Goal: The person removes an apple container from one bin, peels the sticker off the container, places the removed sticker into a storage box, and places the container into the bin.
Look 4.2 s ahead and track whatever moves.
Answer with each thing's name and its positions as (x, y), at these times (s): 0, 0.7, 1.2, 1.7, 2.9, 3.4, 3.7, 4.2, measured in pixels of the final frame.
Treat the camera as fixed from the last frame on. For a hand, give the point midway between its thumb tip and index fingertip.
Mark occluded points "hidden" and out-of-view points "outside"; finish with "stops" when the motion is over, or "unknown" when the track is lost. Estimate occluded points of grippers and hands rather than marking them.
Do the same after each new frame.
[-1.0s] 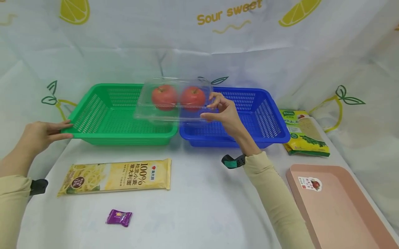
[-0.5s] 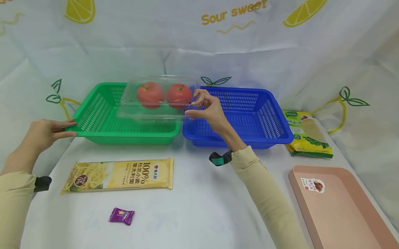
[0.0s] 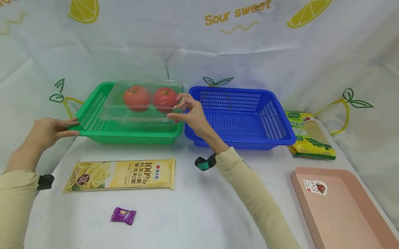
clear plastic container with two red apples: (144, 101) (140, 105) (138, 109) (137, 110) (137, 112) (137, 109) stops
right hand: (178, 113) (168, 115) (161, 116) (156, 118) (162, 124) (161, 121) (161, 119) (161, 115)

